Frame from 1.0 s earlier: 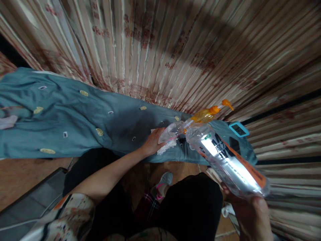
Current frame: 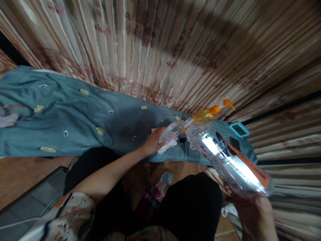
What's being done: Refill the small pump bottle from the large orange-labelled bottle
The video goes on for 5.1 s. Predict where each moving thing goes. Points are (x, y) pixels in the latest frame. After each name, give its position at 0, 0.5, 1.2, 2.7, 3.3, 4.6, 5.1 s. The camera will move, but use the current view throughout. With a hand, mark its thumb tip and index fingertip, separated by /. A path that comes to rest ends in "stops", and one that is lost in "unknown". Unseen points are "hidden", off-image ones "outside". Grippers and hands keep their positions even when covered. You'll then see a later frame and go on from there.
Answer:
large clear bottle with orange and silver label: (231, 159) (230, 160) (229, 161) (225, 161) (222, 161) stops
right hand: (252, 191)/(247, 168) (250, 191)/(244, 168) (251, 192)/(243, 170) (244, 191)/(240, 170) (239, 192)/(233, 174) (238, 191)/(234, 174) (240, 189)/(235, 173)

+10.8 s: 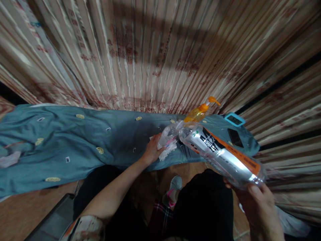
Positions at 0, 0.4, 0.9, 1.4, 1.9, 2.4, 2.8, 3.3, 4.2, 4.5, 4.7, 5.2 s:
right hand: (244, 184)/(239, 168) (244, 183)/(240, 166) (244, 183)/(240, 166) (244, 182)/(240, 165) (244, 180)/(239, 164) (245, 181)/(239, 166) (245, 180)/(238, 164) (245, 181)/(241, 162) (244, 182)/(239, 162) stops

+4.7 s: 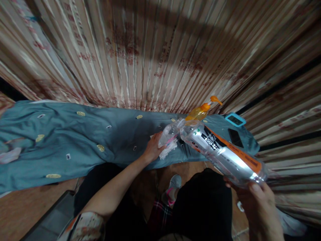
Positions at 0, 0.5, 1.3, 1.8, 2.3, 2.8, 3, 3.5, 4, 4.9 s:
right hand: (246, 181)/(239, 163) (245, 179)/(239, 163) (244, 182)/(240, 165) (243, 181)/(238, 168) (244, 182)/(235, 169) (240, 188)/(235, 172) (240, 189)/(236, 172) (239, 188)/(236, 173) (241, 187)/(238, 170) (241, 187)/(240, 170)

